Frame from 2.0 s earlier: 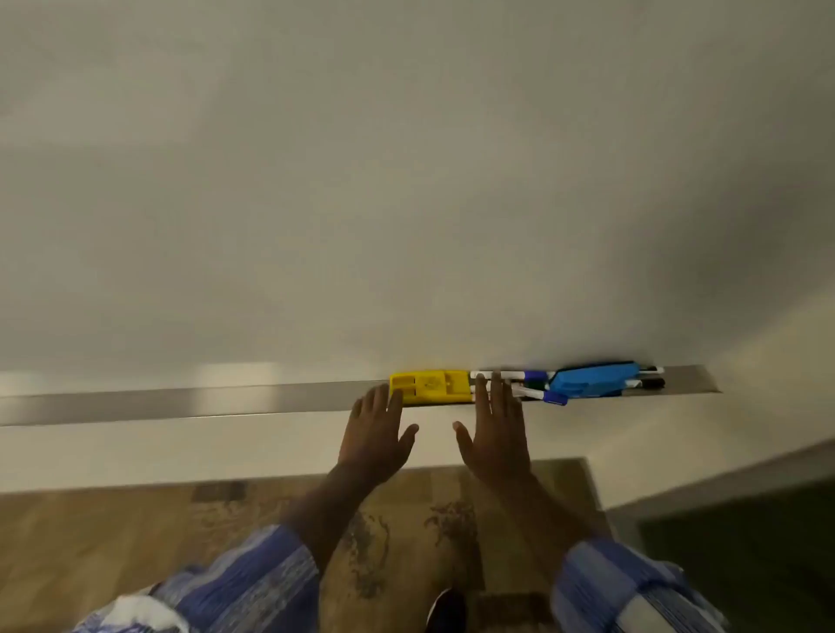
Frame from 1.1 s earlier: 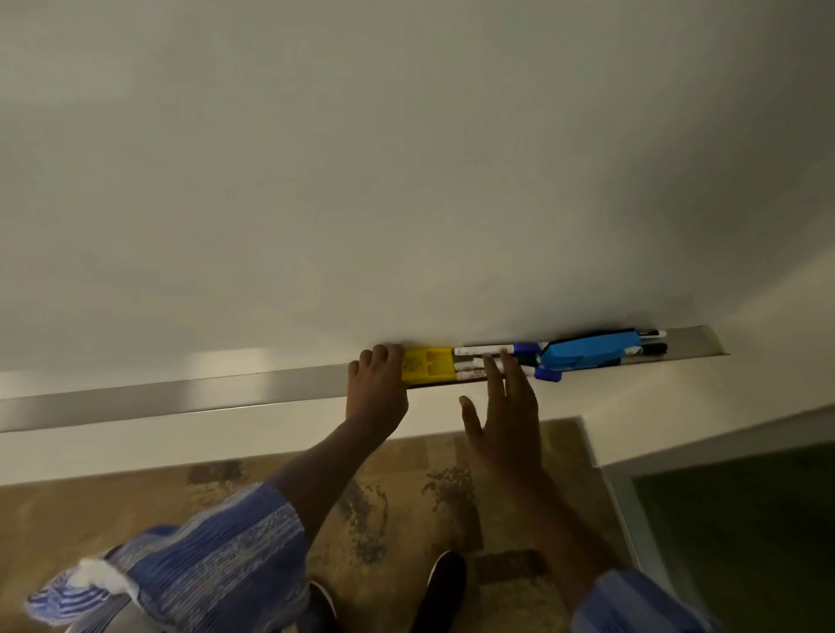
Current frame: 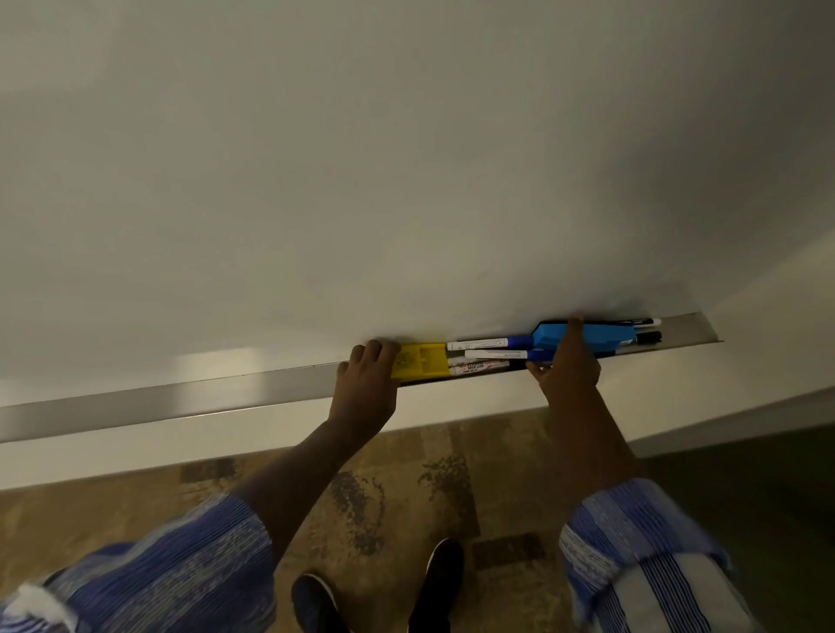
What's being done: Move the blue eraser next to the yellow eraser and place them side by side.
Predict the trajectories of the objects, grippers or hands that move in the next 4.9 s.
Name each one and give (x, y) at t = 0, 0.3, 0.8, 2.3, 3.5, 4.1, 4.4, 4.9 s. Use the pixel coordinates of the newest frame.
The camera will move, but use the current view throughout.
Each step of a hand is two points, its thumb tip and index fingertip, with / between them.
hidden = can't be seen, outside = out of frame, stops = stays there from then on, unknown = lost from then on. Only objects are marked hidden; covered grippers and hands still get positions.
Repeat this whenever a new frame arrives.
yellow eraser: (411, 362) (409, 361) (408, 359) (141, 402) (62, 412) outside outside outside
blue eraser: (584, 337) (586, 336) (594, 344) (281, 383) (196, 391) (132, 399) (121, 399) (122, 401)
left hand: (389, 382)/(393, 355) (388, 382)/(390, 355) (385, 380)/(385, 353) (122, 434)/(114, 387) (83, 447)/(65, 404) (27, 458)/outside (18, 461)/outside (85, 439)/(48, 395)
right hand: (575, 314)/(571, 352) (565, 316)/(575, 347) (585, 332)/(584, 351) (271, 419)/(290, 383) (180, 430)/(181, 399) (109, 444)/(107, 403) (93, 451)/(87, 406) (120, 452)/(122, 398)

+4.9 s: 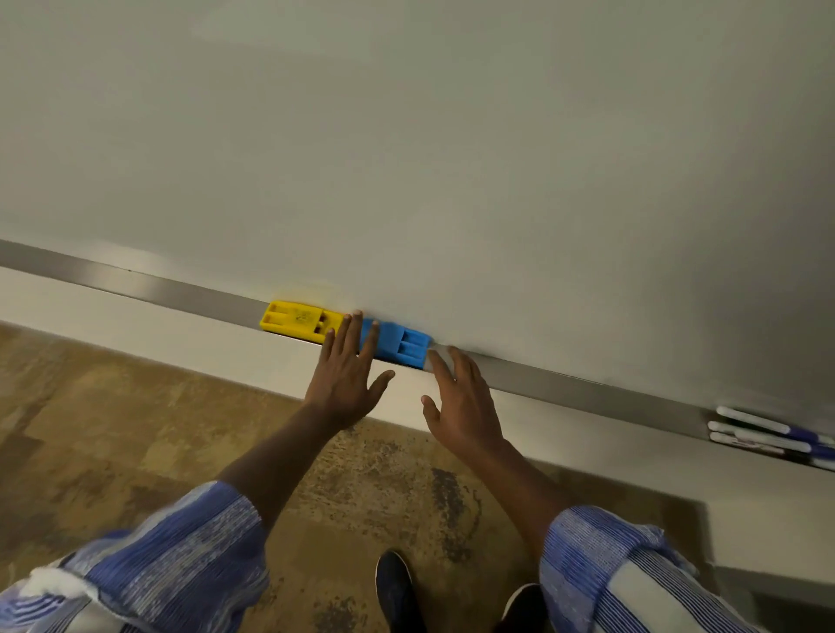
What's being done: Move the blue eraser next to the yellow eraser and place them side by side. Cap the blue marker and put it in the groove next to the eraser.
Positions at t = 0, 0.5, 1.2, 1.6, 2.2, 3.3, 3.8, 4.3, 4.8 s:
blue-capped marker: (785, 442) (785, 442) (785, 442) (797, 447) (798, 448) (793, 451) (829, 440) (744, 415) (543, 381)
blue-capped marker: outside outside outside outside outside outside outside (803, 428) (621, 384)
left hand: (391, 369)/(373, 321) (595, 417)/(580, 374) (782, 457)/(784, 442) (793, 461)/(801, 449) (793, 458)/(809, 447) (786, 463)/(812, 443) outside (770, 418)/(790, 374) (539, 385)/(535, 380)
right hand: (424, 392)/(435, 347) (629, 442)/(643, 415) outside outside outside outside outside (814, 442)/(821, 423) (634, 395)/(632, 374)

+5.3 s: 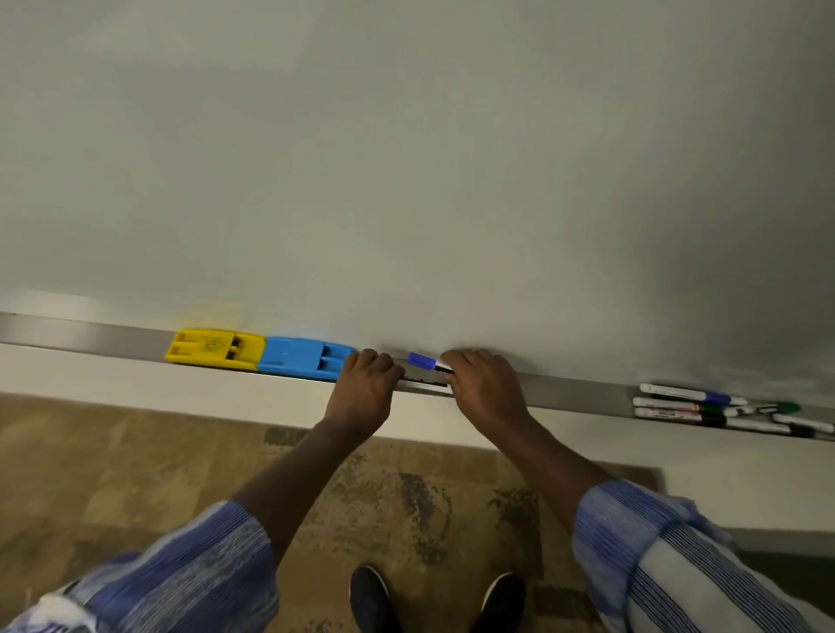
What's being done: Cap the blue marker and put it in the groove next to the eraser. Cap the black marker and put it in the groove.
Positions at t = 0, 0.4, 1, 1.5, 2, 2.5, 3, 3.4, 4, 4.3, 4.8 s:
blue-capped marker: (411, 385) (395, 388) stops
blue-capped marker: (444, 367) (419, 369) (390, 374) (400, 375) stops
blue-capped marker: (686, 394) (686, 394) (686, 394) (686, 394) (686, 394) (703, 401) (678, 389) (648, 395) (633, 378) (616, 368) (500, 360)
black-capped marker: (770, 427) (770, 427) (770, 427) (770, 427) (770, 427) (770, 427) (770, 427) (764, 429) (800, 386) (720, 375) (581, 369)
left hand: (390, 381)/(398, 374) (382, 412)/(383, 382) (383, 423)/(375, 384) (489, 421)/(482, 386) (655, 424)/(659, 399) (684, 414)/(680, 403) (662, 402)/(666, 391) (634, 414)/(640, 401) (635, 397)/(646, 376) (625, 394)/(618, 328) (508, 356)/(483, 321)
right hand: (458, 377)/(450, 367) (436, 384)/(424, 370) (411, 384)/(395, 365) (530, 398)/(526, 380) (730, 445)/(740, 427) (771, 443)/(778, 424) (758, 439)/(751, 416) (760, 434)/(756, 420) (816, 387)/(822, 372) (748, 377)/(752, 361) (603, 372)/(602, 368)

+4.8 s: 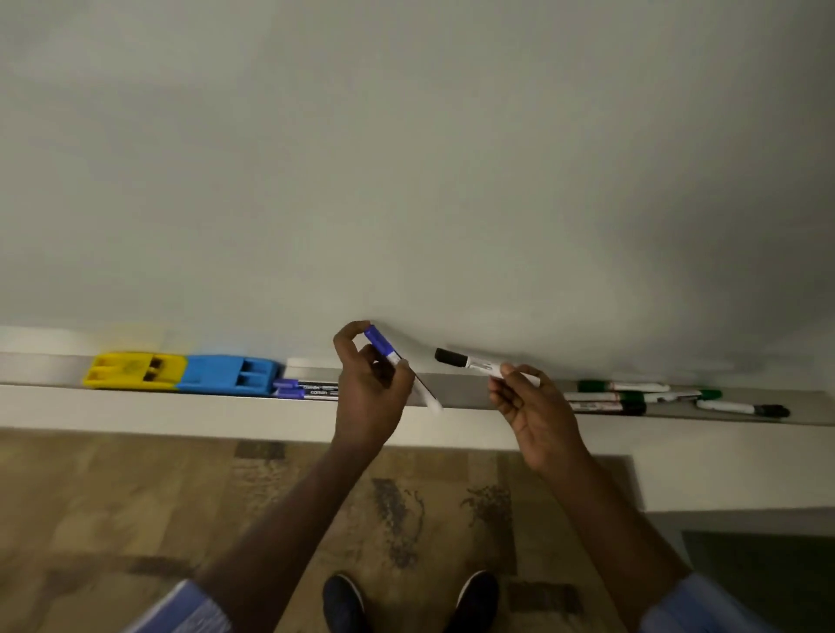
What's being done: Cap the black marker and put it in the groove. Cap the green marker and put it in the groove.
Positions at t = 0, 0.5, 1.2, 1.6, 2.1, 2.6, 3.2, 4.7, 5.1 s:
blue-capped marker: (401, 365) (316, 363) (317, 372) stops
black-capped marker: (485, 368) (436, 381) (424, 393) (417, 398) (398, 399) stops
black-capped marker: (744, 409) (744, 409) (744, 409) (744, 409) (744, 409) (744, 409) (744, 409) (713, 407) (692, 393)
left hand: (404, 361)/(375, 328) (296, 351)/(268, 350) (338, 390)/(333, 368) (356, 433)/(347, 389) (355, 430)/(339, 386) (388, 435)/(371, 391) (578, 436)/(577, 406) (603, 408)/(604, 396) (591, 407)/(593, 393)
right hand: (505, 369)/(507, 366) (448, 381)/(457, 377) (436, 387)/(443, 384) (434, 397)/(430, 388) (428, 402)/(414, 393) (453, 409)/(455, 394) (654, 436)/(661, 422) (724, 417)/(728, 402) (693, 400)/(698, 394)

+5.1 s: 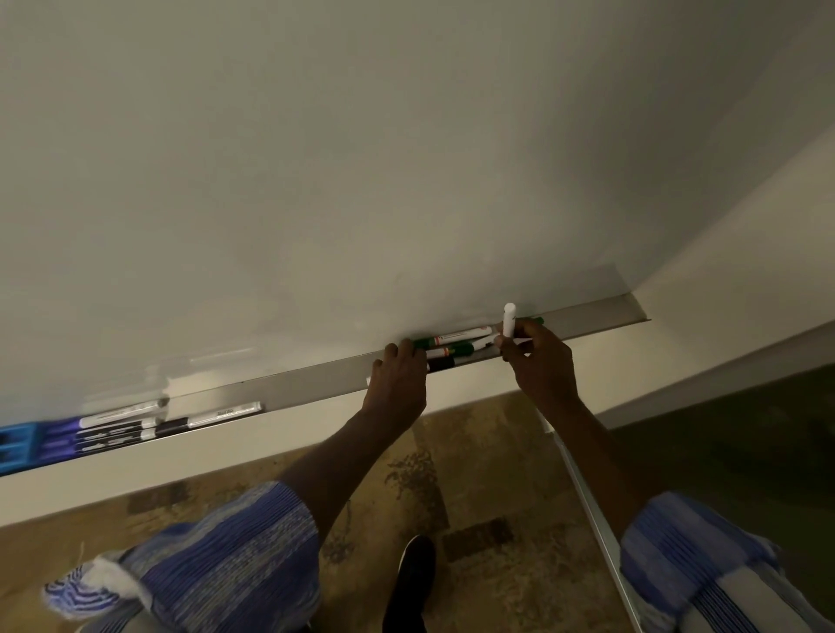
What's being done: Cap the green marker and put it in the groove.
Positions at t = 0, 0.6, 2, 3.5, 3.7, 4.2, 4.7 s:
black-capped marker: (508, 329) (496, 337) (271, 369) (207, 393) stops
black-capped marker: (417, 369) (407, 375) (206, 402) stops
left hand: (416, 369)/(420, 353) (399, 377)/(406, 370) (158, 415)/(165, 408) (241, 426)/(227, 390) (322, 407)/(314, 370) (400, 373)/(408, 357) (404, 362)/(410, 351)
right hand: (499, 337)/(507, 329) (485, 344)/(492, 333) (292, 362)/(300, 359) (300, 383)/(309, 369) (388, 377)/(395, 364) (503, 353)/(499, 333) (511, 339)/(500, 327)

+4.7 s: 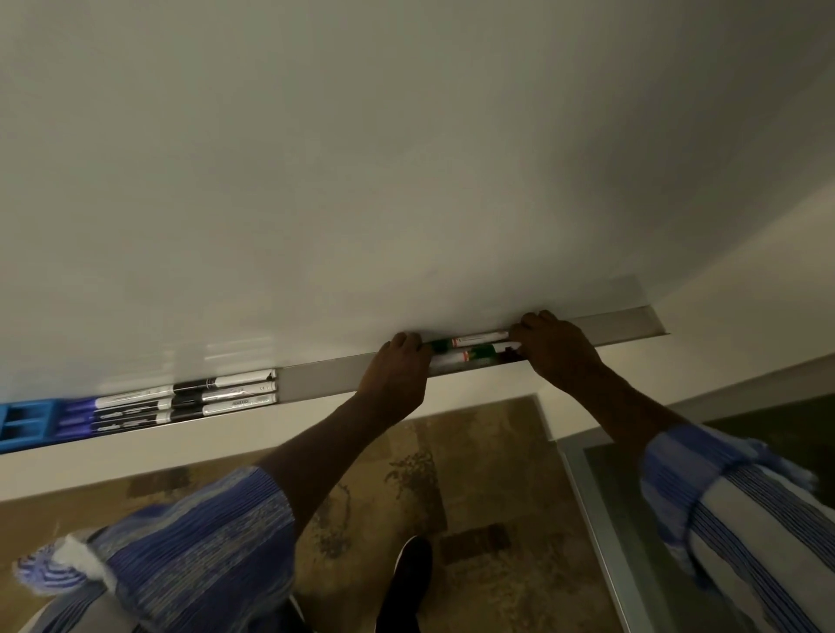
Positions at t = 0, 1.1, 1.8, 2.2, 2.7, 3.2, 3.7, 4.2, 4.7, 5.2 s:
green-capped marker: (454, 358) (316, 382) (310, 391) (320, 390) stops
green-capped marker: (521, 343) (359, 363) (373, 348) (349, 364) (320, 371) (317, 377) stops
green-capped marker: (468, 341) (468, 341) (468, 341) (468, 341) (468, 341) (467, 342) (454, 349) (327, 364) stops
left hand: (422, 362)/(428, 351) (286, 385)/(293, 377) (283, 395)/(286, 388) (291, 401)/(286, 378) (283, 405)/(275, 382) (297, 407)/(287, 383) (316, 417)/(305, 383) (317, 420)/(304, 388) (305, 428)/(290, 392) (279, 437)/(261, 398)
right hand: (529, 345)/(519, 332) (344, 374)/(347, 370) (389, 332)/(413, 325) (367, 350)/(388, 346) (359, 359)/(364, 358) (455, 368)/(458, 346) (451, 357)/(450, 345) (326, 372)/(324, 354) (356, 365)/(368, 352) (352, 368)/(359, 356)

